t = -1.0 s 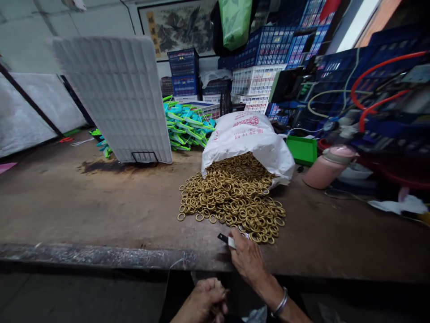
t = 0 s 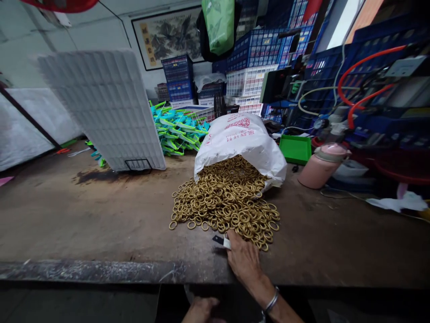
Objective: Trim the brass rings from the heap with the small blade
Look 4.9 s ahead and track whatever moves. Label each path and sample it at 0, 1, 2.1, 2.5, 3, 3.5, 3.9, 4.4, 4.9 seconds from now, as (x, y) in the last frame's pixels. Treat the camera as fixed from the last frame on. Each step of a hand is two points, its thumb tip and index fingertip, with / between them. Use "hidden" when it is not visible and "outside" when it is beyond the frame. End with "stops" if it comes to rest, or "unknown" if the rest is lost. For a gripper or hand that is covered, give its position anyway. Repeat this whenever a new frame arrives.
small blade with white handle: (222, 241) (227, 243) (220, 246) (216, 257) (209, 265) (210, 252) (203, 229) (203, 228) (208, 247)
brass ring: hidden (212, 257) (208, 259) (207, 260) (201, 262) (205, 265) (194, 274) (189, 278) hidden
right hand: (235, 244)/(228, 240) (216, 250)/(219, 256) (209, 248)/(213, 259) (221, 263)/(214, 262) (220, 272)/(209, 264) (220, 262)/(212, 255) (211, 234)/(208, 226) (212, 233)/(208, 225) (206, 251)/(206, 251)

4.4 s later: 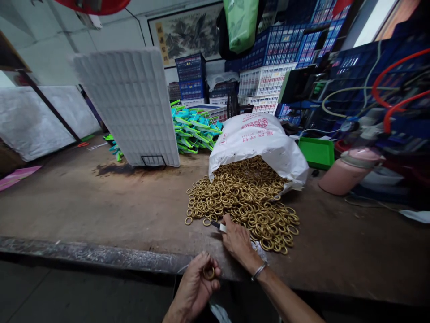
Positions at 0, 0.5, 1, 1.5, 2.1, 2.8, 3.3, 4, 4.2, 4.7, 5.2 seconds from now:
small blade with white handle: (219, 226) (225, 245) (228, 244) (231, 240) (228, 244) (220, 252) (204, 228) (223, 235) (223, 237) (221, 237) (220, 244)
left hand: (209, 253)/(210, 260) (219, 248)/(218, 248) (213, 246)/(213, 260) (214, 252)/(218, 259) (216, 256)/(220, 268) (217, 258)/(215, 269) (202, 254)/(203, 255) (208, 241)/(208, 240) (211, 243)/(209, 248) (210, 245)/(211, 255) (208, 243)/(210, 253)
right hand: (228, 232)/(224, 224) (224, 248)/(224, 248) (219, 246)/(221, 249) (218, 244)/(217, 252) (217, 245)/(219, 257) (231, 260)/(223, 255) (216, 233)/(209, 225) (214, 241)/(218, 248) (212, 244)/(217, 249) (212, 241)/(216, 250) (224, 249)/(218, 250)

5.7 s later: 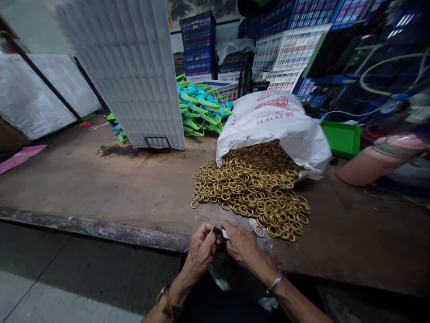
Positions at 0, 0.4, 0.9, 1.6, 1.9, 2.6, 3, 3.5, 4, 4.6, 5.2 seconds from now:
small blade with white handle: (220, 232) (222, 209) (226, 216) (224, 223) (225, 220) (216, 232) (215, 232) (214, 231) (192, 210) (202, 217) (225, 220)
brass ring: hidden hidden hidden (214, 228) (214, 228) (209, 232) (208, 232) (207, 234) hidden hidden hidden
bunch of brass rings: hidden (208, 253) (206, 241) hidden hidden hidden hidden hidden (182, 251) (186, 244) hidden
left hand: (216, 230)/(214, 238) (213, 232)/(215, 239) (208, 226)/(208, 230) (214, 229)/(214, 237) (210, 228)/(212, 237) (209, 228)/(210, 237) (210, 228)/(210, 238) (208, 233)/(210, 244) (184, 230)/(188, 232) (189, 225)/(191, 228) (212, 228)/(212, 235)
right hand: (231, 238)/(222, 232) (232, 215)/(229, 207) (233, 222)/(226, 214) (216, 222)/(220, 233) (217, 221)/(217, 230) (225, 239)/(216, 233) (224, 238)/(216, 233) (224, 238)/(216, 236) (202, 215)/(195, 205) (210, 222)/(204, 215) (216, 223)/(219, 234)

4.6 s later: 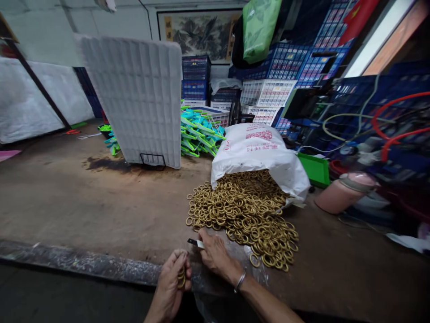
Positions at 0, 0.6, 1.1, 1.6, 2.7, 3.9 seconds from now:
small blade with white handle: (196, 243) (222, 248) (227, 249) (215, 262) (197, 228) (220, 250)
bunch of brass rings: (181, 277) hidden hidden hidden (188, 280) (193, 274)
left hand: (186, 254)/(186, 258) (210, 258)/(210, 266) (211, 259)/(212, 270) (212, 258)/(208, 267) (191, 258)/(193, 256) (207, 264)/(207, 270)
right hand: (205, 250)/(198, 242) (213, 251)/(215, 265) (217, 251)/(218, 261) (226, 274)/(213, 265) (202, 233)/(203, 228) (211, 260)/(216, 275)

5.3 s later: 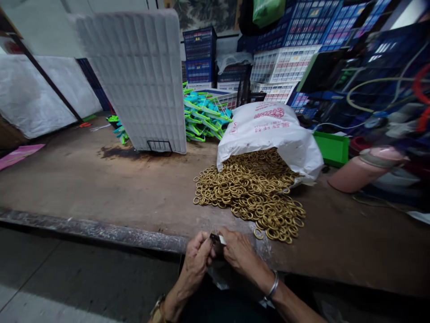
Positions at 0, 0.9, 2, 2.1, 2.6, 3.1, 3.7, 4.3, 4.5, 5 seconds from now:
small blade with white handle: (218, 239) (251, 233) (249, 251) (253, 248) (246, 246) (242, 249) (242, 240) (240, 217) (243, 219) (241, 239)
brass ring: hidden (258, 224) (234, 262) (235, 261) (235, 251) (237, 248) (249, 261) hidden hidden hidden
brass ring: hidden hidden hidden hidden hidden hidden hidden (243, 212) (244, 213) (234, 236)
bunch of brass rings: hidden (213, 274) hidden hidden hidden hidden (234, 270) (224, 271) (222, 260) (224, 242)
left hand: (212, 237)/(211, 250) (218, 252)/(218, 260) (234, 264)/(236, 267) (232, 262)/(234, 265) (238, 253)/(239, 264) (235, 245)/(234, 257) (248, 259)/(243, 269) (231, 251)/(232, 251) (228, 242)/(226, 246) (239, 238)/(236, 243)
right hand: (228, 245)/(220, 241) (260, 238)/(256, 227) (235, 262)/(237, 265) (240, 253)/(240, 262) (237, 246)/(240, 257) (243, 252)/(238, 254) (253, 250)/(245, 244) (249, 221)/(243, 217) (253, 226)/(244, 219) (239, 241)/(231, 241)

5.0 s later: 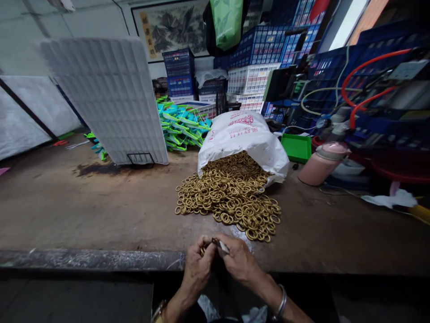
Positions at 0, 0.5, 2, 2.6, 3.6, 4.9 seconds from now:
small blade with white handle: (220, 245) (226, 236) (219, 251) (247, 239) (229, 237) (218, 253)
brass ring: hidden hidden hidden (252, 231) (215, 249) (211, 251)
bunch of brass rings: (203, 250) (201, 255) hidden (207, 271) (200, 256) hidden
left hand: (217, 243)/(216, 250) (216, 245)/(217, 256) (212, 245)/(210, 256) (212, 246)/(217, 260) (214, 248)/(216, 256) (210, 244)/(211, 256)
right hand: (218, 247)/(212, 248) (215, 239)/(217, 250) (231, 262)/(218, 254) (256, 245)/(250, 233) (217, 241)/(220, 249) (226, 258)/(218, 258)

